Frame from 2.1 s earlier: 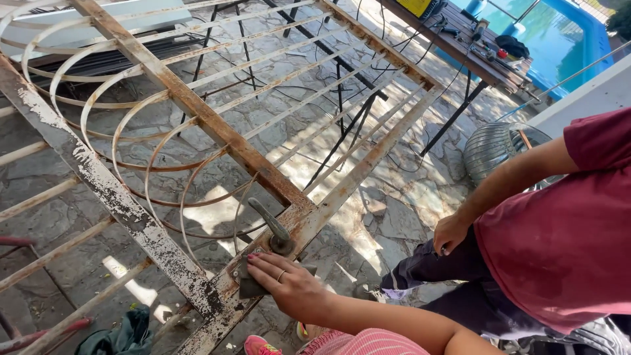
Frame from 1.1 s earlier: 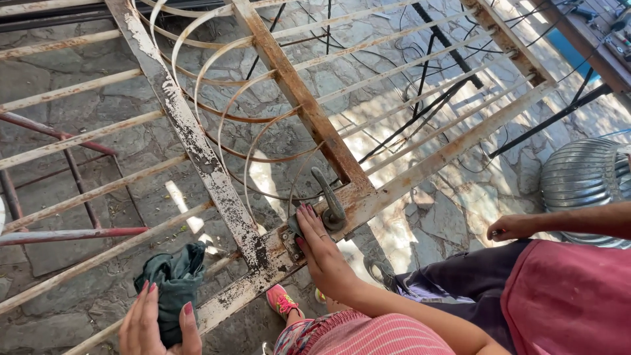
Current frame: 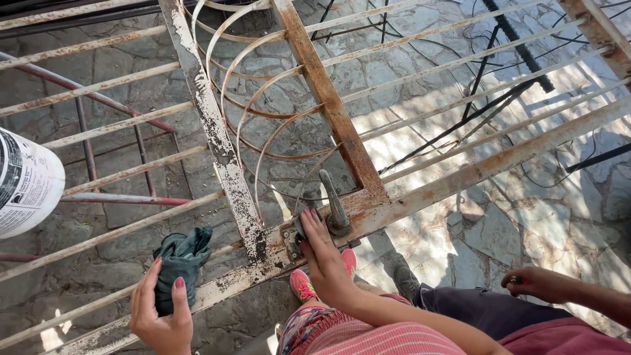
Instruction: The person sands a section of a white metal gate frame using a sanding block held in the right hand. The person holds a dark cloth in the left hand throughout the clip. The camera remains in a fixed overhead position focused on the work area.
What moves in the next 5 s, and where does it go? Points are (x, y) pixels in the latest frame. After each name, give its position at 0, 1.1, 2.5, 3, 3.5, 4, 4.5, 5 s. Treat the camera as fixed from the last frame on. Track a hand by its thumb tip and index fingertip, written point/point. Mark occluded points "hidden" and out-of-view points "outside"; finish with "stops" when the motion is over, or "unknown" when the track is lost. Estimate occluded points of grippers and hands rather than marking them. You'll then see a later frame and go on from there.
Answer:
dark sandpaper pad: (303, 229) (302, 216) (309, 232) (309, 218) (312, 232) (320, 236) (317, 219) (318, 240)
dark green cloth: (180, 262) (179, 263) (184, 277) (183, 278) (185, 281) (192, 283) (196, 279) (193, 272)
left hand: (176, 278)/(159, 263) (176, 279)/(160, 264) (186, 290)/(167, 275) (189, 292)/(168, 275) (190, 291)/(170, 275) (194, 296)/(174, 280) (199, 293)/(179, 277) (195, 288)/(174, 273)
right hand: (304, 246)/(301, 215) (297, 217)/(297, 187) (309, 249)/(304, 218) (310, 229)/(303, 200) (317, 246)/(308, 215) (319, 247)/(314, 217) (318, 231)/(312, 201) (325, 256)/(314, 228)

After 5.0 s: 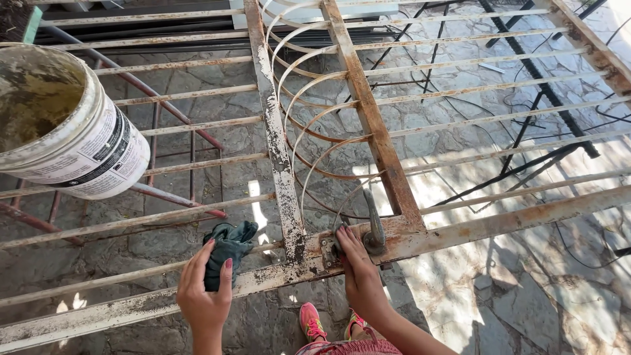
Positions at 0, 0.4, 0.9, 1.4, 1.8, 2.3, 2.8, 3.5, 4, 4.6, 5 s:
dark sandpaper pad: (341, 244) (316, 254) (335, 235) (330, 238) (327, 226) (328, 230) (329, 227) (328, 224) (327, 228) (327, 230) (326, 223)
left hand: (227, 263)/(212, 246) (229, 263)/(212, 245) (225, 261)/(210, 242) (223, 255)/(209, 238) (222, 255)/(209, 238) (223, 256)/(209, 239) (223, 255)/(209, 238) stops
right hand: (345, 260)/(339, 232) (301, 269)/(298, 243) (313, 251)/(336, 215) (311, 258)/(343, 219) (306, 240)/(340, 205) (304, 256)/(338, 215) (305, 252)/(340, 213) (303, 248)/(339, 208) (304, 258)/(339, 217) (301, 261)/(332, 216) (302, 252)/(334, 211)

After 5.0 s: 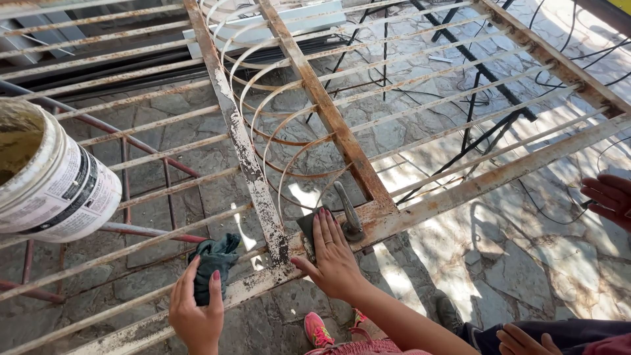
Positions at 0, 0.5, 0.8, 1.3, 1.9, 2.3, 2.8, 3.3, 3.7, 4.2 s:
dark sandpaper pad: (312, 229) (313, 235) (310, 227) (319, 241) (312, 227) (318, 240) (311, 230) (315, 234) (316, 238) (315, 231)
right hand: (293, 260)/(316, 215) (295, 275)/(319, 226) (292, 263)/(313, 216) (300, 285)/(321, 234) (299, 263)/(320, 219) (299, 279)/(325, 230) (293, 260)/(316, 215) (298, 267)/(322, 222) (297, 278)/(321, 228) (298, 266)/(322, 220)

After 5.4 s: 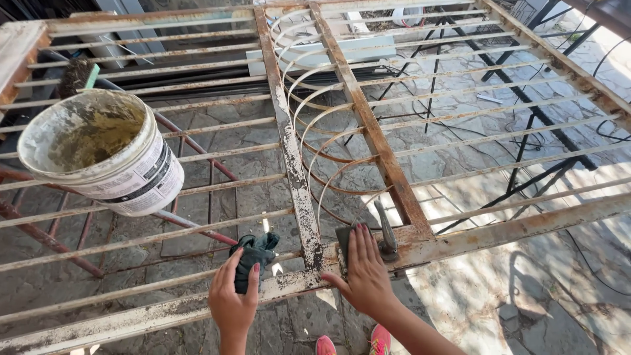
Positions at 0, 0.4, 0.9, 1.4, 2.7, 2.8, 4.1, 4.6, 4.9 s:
dark sandpaper pad: (346, 243) (347, 236) (345, 235) (354, 265) (411, 241) (415, 233) (412, 241) (390, 225) (393, 221)
left hand: (256, 268)/(242, 252) (255, 266)/(241, 250) (251, 267)/(238, 251) (248, 269)/(235, 253) (246, 269)/(231, 254) (245, 269)/(231, 255) (241, 267)/(228, 255) (243, 260)/(232, 247) (239, 258)/(226, 246)
right hand: (322, 277)/(353, 231) (317, 268)/(352, 226) (316, 271)/(350, 225) (333, 320)/(356, 259) (383, 282)/(409, 229) (389, 269)/(418, 220) (387, 293)/(411, 224) (367, 264)/(389, 216) (370, 252)/(394, 210)

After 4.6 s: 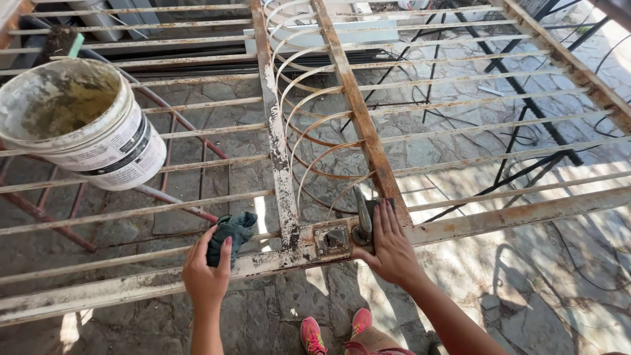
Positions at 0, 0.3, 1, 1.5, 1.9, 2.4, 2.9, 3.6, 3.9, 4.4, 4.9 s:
dark sandpaper pad: (377, 215) (381, 211) (377, 211) (384, 226) (396, 216) (375, 221) (399, 228) (399, 228) (385, 234) (391, 201) (376, 216)
left hand: (228, 243)/(217, 230) (223, 242)/(212, 229) (211, 236)/(205, 231) (209, 237)/(203, 232) (209, 237)/(204, 232) (209, 233)/(202, 227) (212, 232)/(207, 227) (211, 233)/(206, 228) (208, 231)/(203, 226) stops
right hand: (352, 253)/(377, 206) (355, 240)/(383, 200) (352, 248)/(377, 201) (362, 268)/(387, 216) (368, 249)/(398, 203) (348, 271)/(368, 210) (381, 272)/(399, 216) (383, 270)/(402, 214) (373, 282)/(385, 222) (363, 236)/(389, 185) (359, 272)/(366, 206)

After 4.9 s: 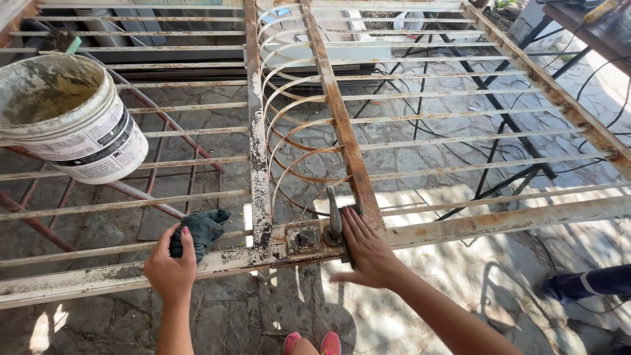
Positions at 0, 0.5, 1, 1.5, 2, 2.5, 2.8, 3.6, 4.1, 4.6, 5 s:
dark sandpaper pad: (350, 225) (368, 215) (347, 230) (368, 224) (346, 222) (367, 233) (359, 241) (365, 225) (351, 239) (358, 226) (349, 225)
right hand: (330, 281)/(341, 215) (349, 256)/(365, 201) (324, 287)/(340, 222) (342, 266)/(366, 206) (321, 265)/(343, 209) (346, 278)/(367, 220) (342, 294)/(358, 231) (345, 265)/(362, 213) (338, 300)/(345, 233) (344, 269)/(355, 214) (344, 281)/(335, 221)

